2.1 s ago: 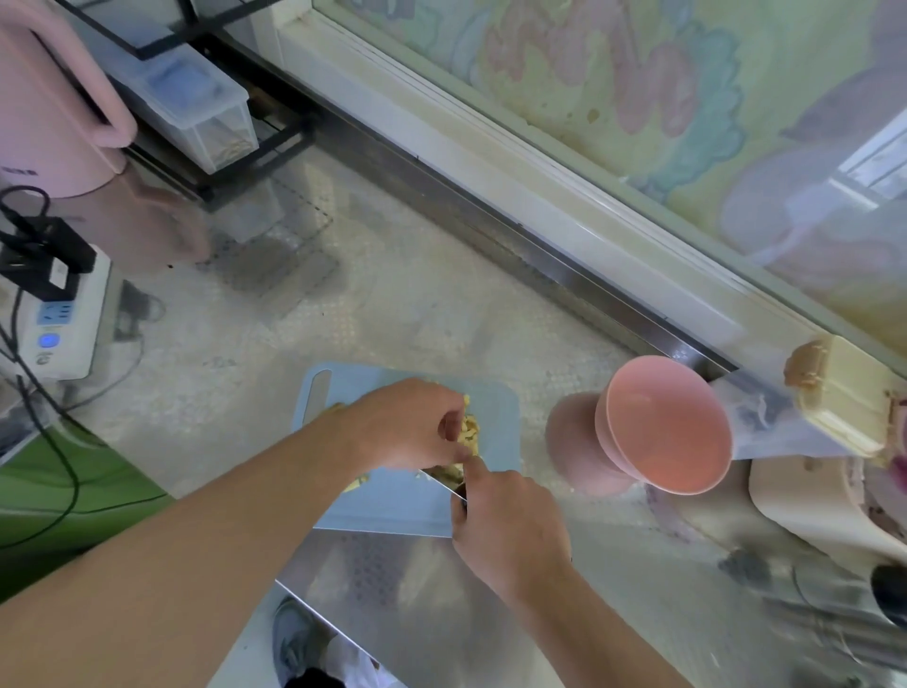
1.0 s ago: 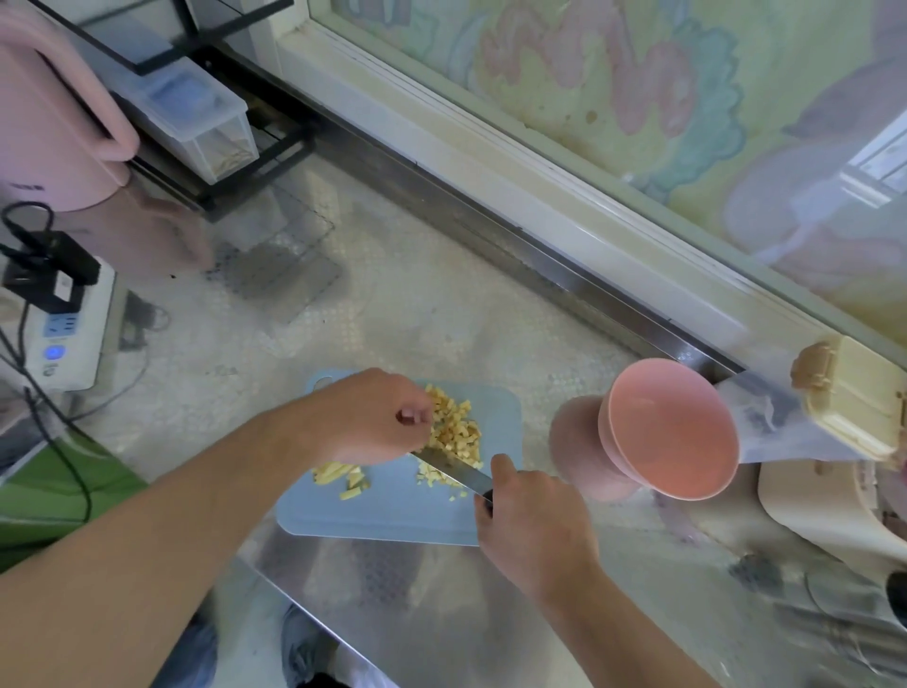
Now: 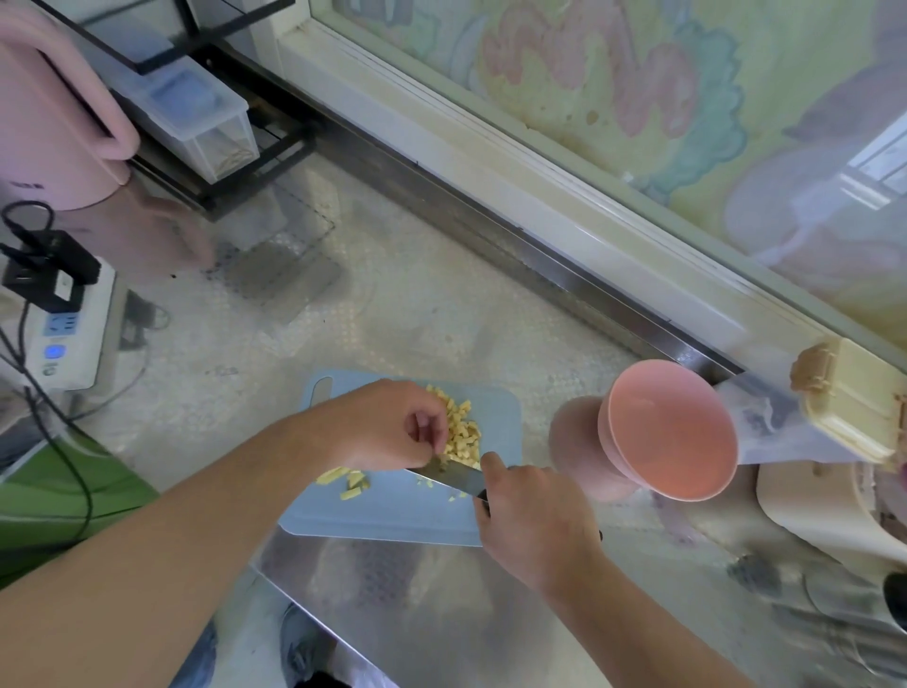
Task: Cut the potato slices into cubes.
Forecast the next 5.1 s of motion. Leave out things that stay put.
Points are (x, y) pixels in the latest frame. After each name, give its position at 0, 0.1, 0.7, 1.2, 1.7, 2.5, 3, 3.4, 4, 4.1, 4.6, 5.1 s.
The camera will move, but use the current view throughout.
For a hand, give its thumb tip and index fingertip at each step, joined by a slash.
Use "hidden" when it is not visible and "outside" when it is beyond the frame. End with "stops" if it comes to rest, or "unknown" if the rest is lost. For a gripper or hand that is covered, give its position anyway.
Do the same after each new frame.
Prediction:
kitchen knife: (453, 477) (452, 484) (439, 479) (451, 458) (395, 452) (421, 443) (407, 441) (407, 435) (413, 434) (404, 436) stops
bunch of potato strips: (344, 479) (344, 479) (344, 479) (344, 479) (344, 479) (353, 458) (361, 440) stops
pile of diced potato: (458, 430) (458, 430) (458, 430) (432, 444) (446, 434) stops
left hand: (422, 445)/(442, 453) (436, 467)/(444, 470) (436, 420)/(421, 426) (383, 363)/(397, 374) (314, 427)/(328, 421) (362, 434)/(376, 430) (364, 429)/(369, 420) (367, 425)/(376, 425) (367, 427)/(375, 427) (364, 428)/(374, 426) (368, 430)/(376, 426) (385, 439)/(381, 421)
right hand: (491, 493)/(500, 488) (486, 495)/(497, 491) (496, 505)/(501, 500) (485, 489)/(512, 506) (419, 507)/(432, 536) (445, 500)/(461, 530) (434, 497)/(432, 514) (432, 497)/(432, 516) (437, 493)/(438, 517) (429, 496)/(430, 523) stops

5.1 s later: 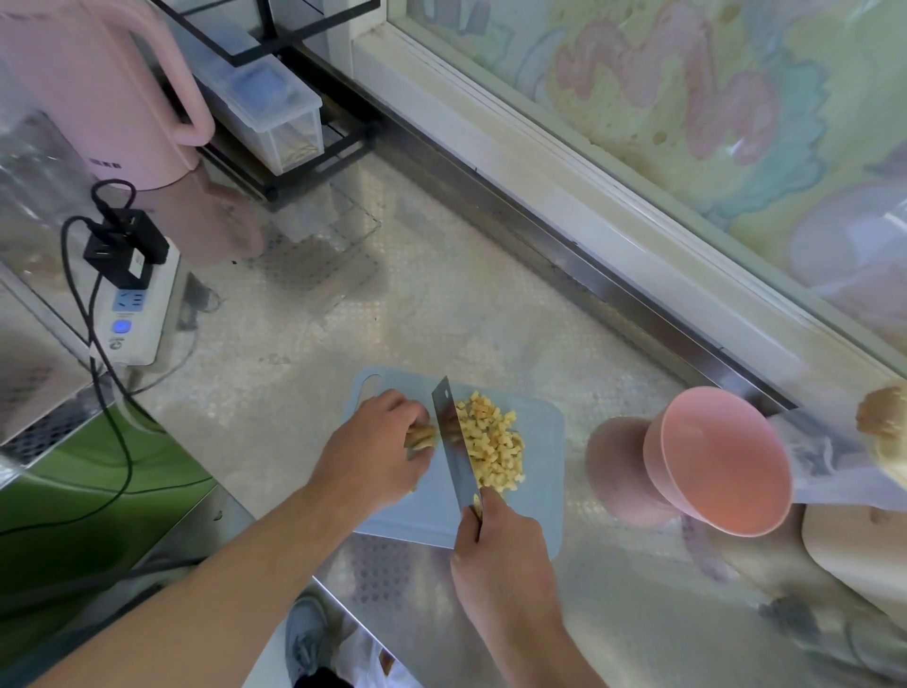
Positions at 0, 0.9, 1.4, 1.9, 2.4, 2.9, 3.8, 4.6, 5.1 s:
kitchen knife: (456, 444) (445, 436) (444, 443) (439, 433) (443, 439) (436, 440) (431, 439) (435, 437) (424, 437)
bunch of potato strips: (421, 438) (427, 440) (422, 444) (423, 449) (421, 449) (406, 462) (406, 467) (409, 451) (401, 469)
left hand: (433, 441)/(429, 423) (416, 433)/(420, 438) (411, 433)/(418, 440) (409, 435)/(417, 442) (411, 438)/(416, 443) (414, 445)/(416, 446) (405, 446)/(410, 447) (401, 436)/(405, 438) (404, 429)/(404, 434)
right hand: (479, 507)/(479, 534) (463, 504)/(456, 523) (466, 509)/(459, 535) (452, 506)/(445, 517) (461, 510)/(452, 531) (449, 515)/(447, 523) (450, 504)/(445, 527) (453, 502)/(448, 531) (437, 521)/(432, 529)

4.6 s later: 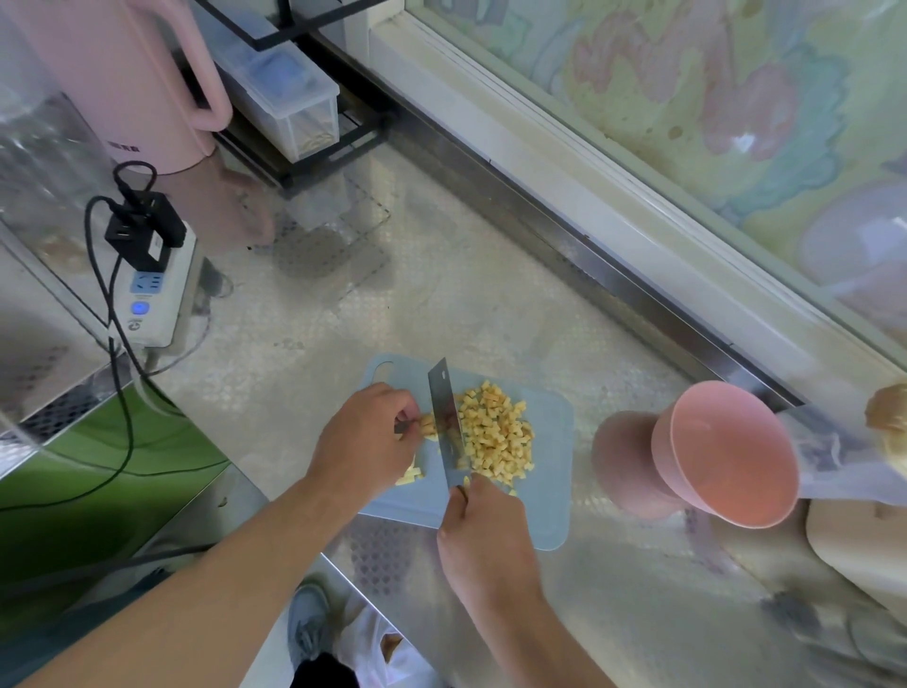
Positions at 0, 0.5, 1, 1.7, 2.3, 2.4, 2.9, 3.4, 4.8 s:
kitchen knife: (448, 424) (436, 424) (438, 424) (428, 428) (448, 424) (446, 421) (452, 421) (437, 434) (470, 432)
bunch of potato strips: (422, 437) (414, 454) (418, 451) (409, 460) (418, 467) (415, 456) (411, 445) (415, 453) (408, 452)
left hand: (414, 422)/(417, 424) (416, 416)/(416, 421) (424, 423)/(424, 424) (406, 425)/(411, 426) (412, 420)/(426, 423) (402, 420)/(415, 422) (417, 423)/(431, 427) (405, 415)/(416, 417) (385, 428)/(404, 423)
right hand: (465, 488)/(461, 515) (449, 506)/(444, 514) (452, 497)/(446, 517) (444, 511)/(438, 516) (466, 493)/(461, 513) (463, 488)/(458, 512) (471, 489)/(468, 516) (457, 497)/(456, 525) (496, 494)/(495, 520)

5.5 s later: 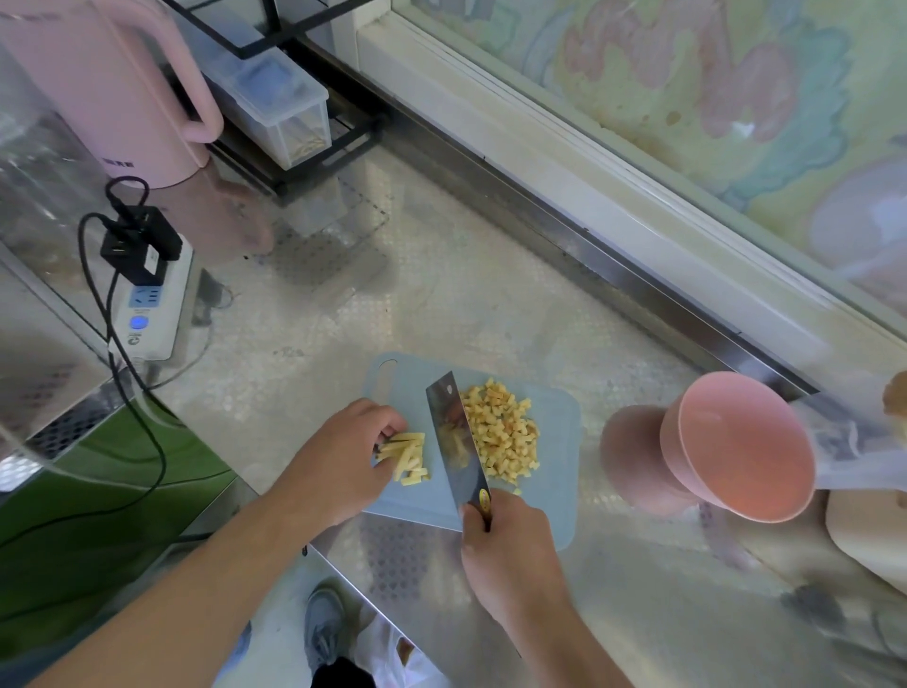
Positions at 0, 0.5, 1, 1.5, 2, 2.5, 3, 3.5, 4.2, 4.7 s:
kitchen knife: (458, 441) (455, 445) (458, 449) (453, 451) (452, 440) (446, 441) (444, 429) (437, 436) (446, 438) (434, 434)
bunch of potato strips: (405, 455) (404, 456) (407, 457) (408, 460) (422, 443) stops
left hand: (389, 457)/(406, 435) (400, 458)/(409, 434) (412, 478)/(420, 450) (416, 481)/(423, 439) (432, 459)/(424, 421) (412, 462)/(411, 432) (416, 436)/(415, 431) (414, 437)/(413, 437) stops
right hand: (477, 503)/(487, 535) (478, 510)/(492, 541) (480, 514)/(494, 549) (473, 514)/(485, 550) (477, 497)/(483, 526) (472, 496)/(476, 518) (473, 482)/(478, 514) (470, 506)/(468, 519) (466, 495)/(467, 527) (462, 497)/(460, 519)

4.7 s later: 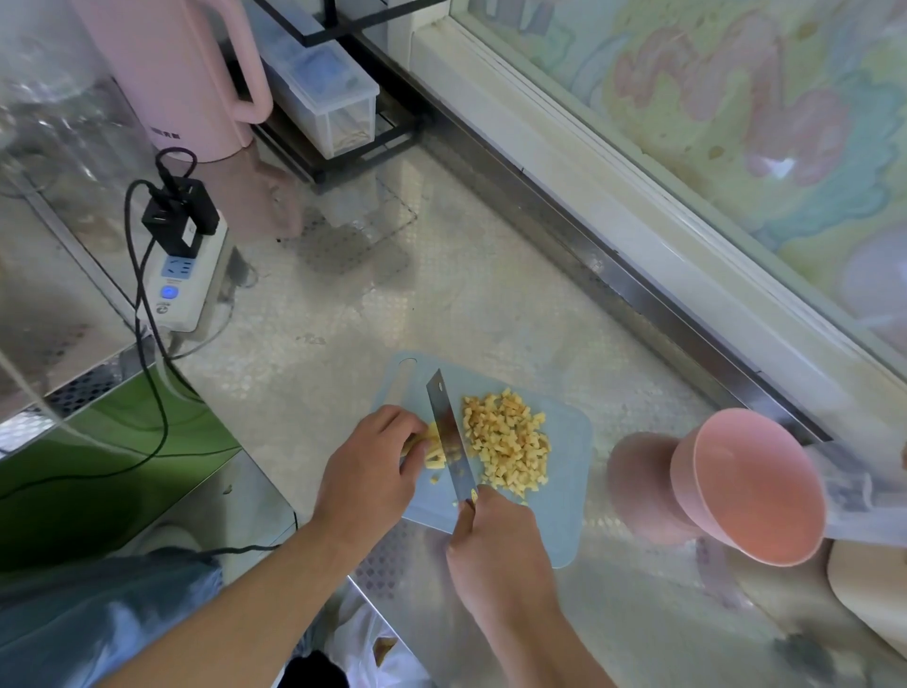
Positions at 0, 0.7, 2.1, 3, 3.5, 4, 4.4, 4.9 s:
kitchen knife: (451, 437) (444, 427) (445, 434) (444, 437) (437, 441) (446, 444) (440, 440) (432, 440)
right hand: (472, 503)/(468, 525) (459, 502)/(456, 516) (461, 499)/(456, 519) (463, 497)/(466, 530) (464, 514)/(463, 524) (462, 507)/(462, 540) (463, 503)/(466, 539) (458, 520)/(455, 528)

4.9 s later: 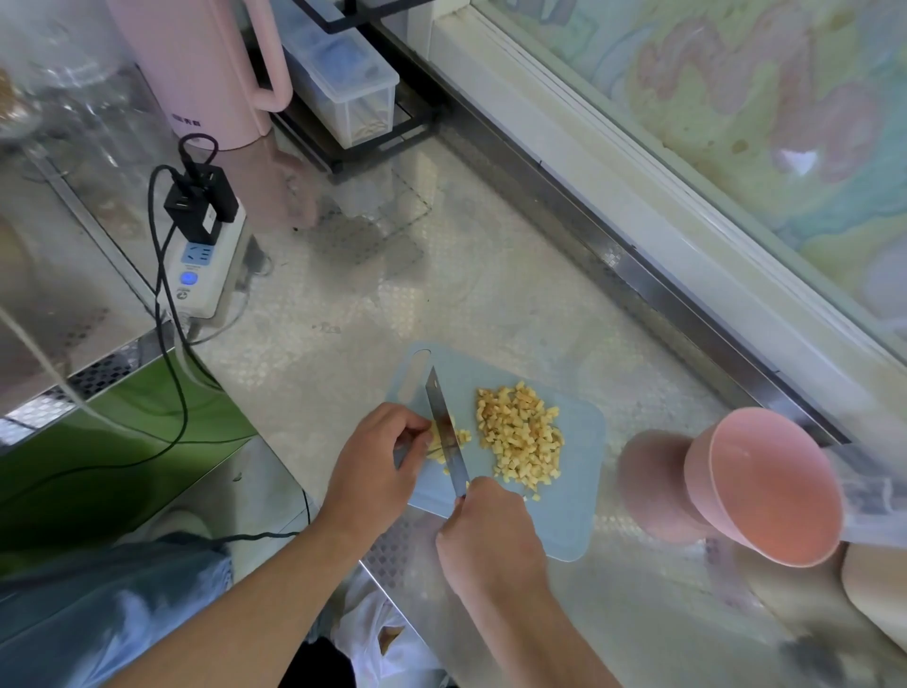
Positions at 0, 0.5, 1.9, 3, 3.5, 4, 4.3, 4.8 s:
left hand: (426, 436)/(429, 435) (424, 434)/(430, 435) (419, 445)/(425, 435) (420, 448)/(416, 451) (416, 453)/(418, 444) (411, 453)/(415, 450) stops
right hand: (471, 511)/(468, 519) (473, 494)/(469, 525) (471, 498)/(470, 530) (458, 518)/(452, 525) (464, 500)/(465, 531) (455, 498)/(457, 529) (455, 500)/(458, 531) (451, 512)/(446, 524)

